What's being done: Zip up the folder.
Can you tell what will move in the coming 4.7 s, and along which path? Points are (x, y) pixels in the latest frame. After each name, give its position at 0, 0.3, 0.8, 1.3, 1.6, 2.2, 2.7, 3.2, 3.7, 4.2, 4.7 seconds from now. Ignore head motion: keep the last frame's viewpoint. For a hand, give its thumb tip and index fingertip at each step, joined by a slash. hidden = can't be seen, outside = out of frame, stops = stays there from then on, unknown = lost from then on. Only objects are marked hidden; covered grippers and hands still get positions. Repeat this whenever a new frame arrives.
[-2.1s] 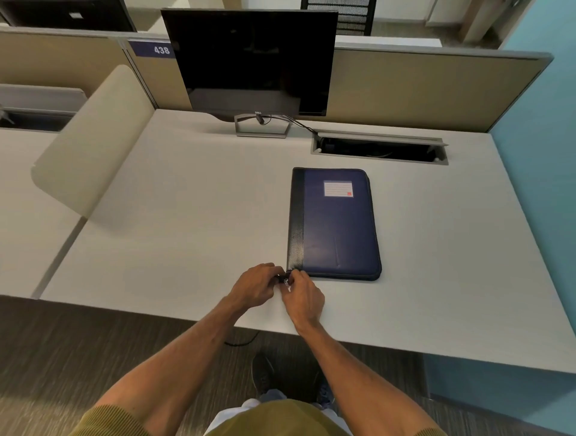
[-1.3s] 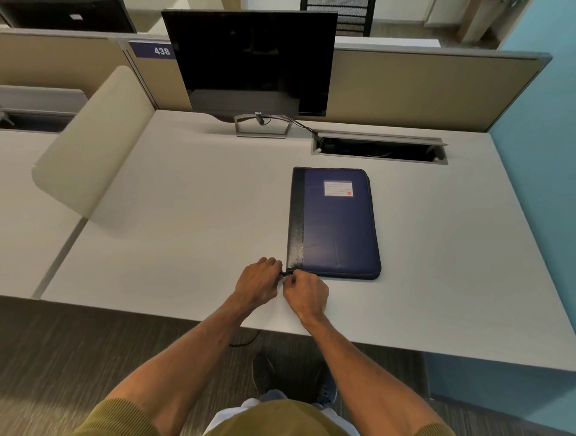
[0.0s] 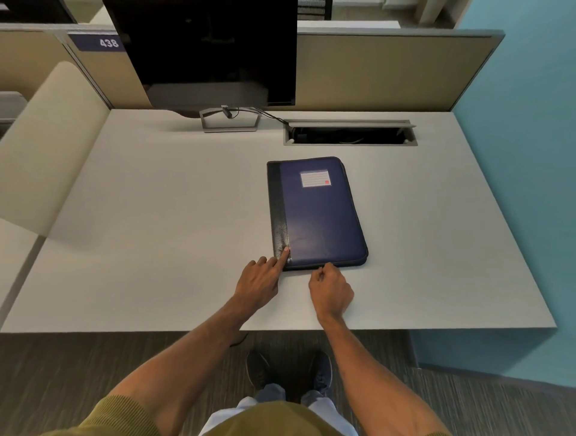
navy blue zippered folder: (315, 213) (314, 213) (312, 212) (306, 210) (300, 211) (296, 216) (294, 216) (292, 213) (291, 212) (289, 213) (287, 215)
left hand: (274, 271)/(286, 242) (275, 269)/(285, 240) (269, 268)/(280, 239) (259, 261)/(268, 236) (271, 262)/(260, 239) (281, 264)/(281, 277) (277, 265)/(271, 273) (271, 262)/(265, 268) (277, 265)/(275, 276) (276, 271)/(274, 274) (261, 275)/(260, 277)
right hand: (322, 269)/(323, 275) (324, 267)/(326, 272) (342, 266)/(342, 272) (356, 264)/(355, 263) (329, 270)/(332, 271) (309, 276)/(309, 276) (310, 270)/(310, 269) (309, 263)/(310, 264) (305, 260)/(307, 256) (308, 256)/(310, 254) (336, 227)/(338, 229)

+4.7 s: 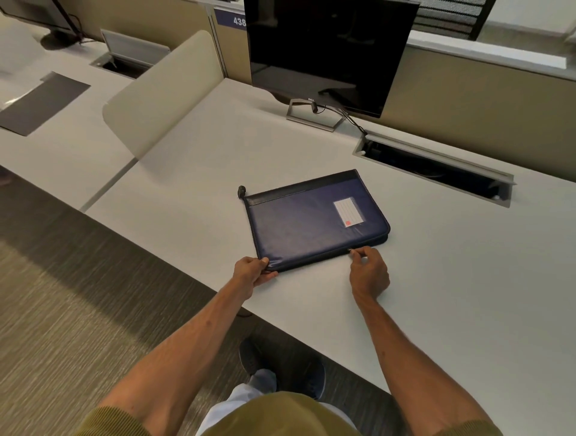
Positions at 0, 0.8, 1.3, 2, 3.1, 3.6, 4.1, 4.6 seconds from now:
navy blue zippered folder: (315, 219) (314, 222) (311, 221) (311, 220) (309, 223) (309, 231) stops
left hand: (267, 261)/(266, 263) (303, 248)/(299, 239) (356, 250)/(361, 223) (348, 254)/(356, 233) (358, 183)/(360, 179) (359, 192)/(370, 174) (361, 189)/(361, 158) (323, 187)/(322, 179)
right hand: (358, 252)/(360, 255) (371, 252)/(373, 253) (379, 248)/(382, 249) (388, 218)/(387, 222) (381, 203)/(381, 207) (377, 191)/(375, 195) (368, 176)/(367, 181) (377, 200)/(377, 200)

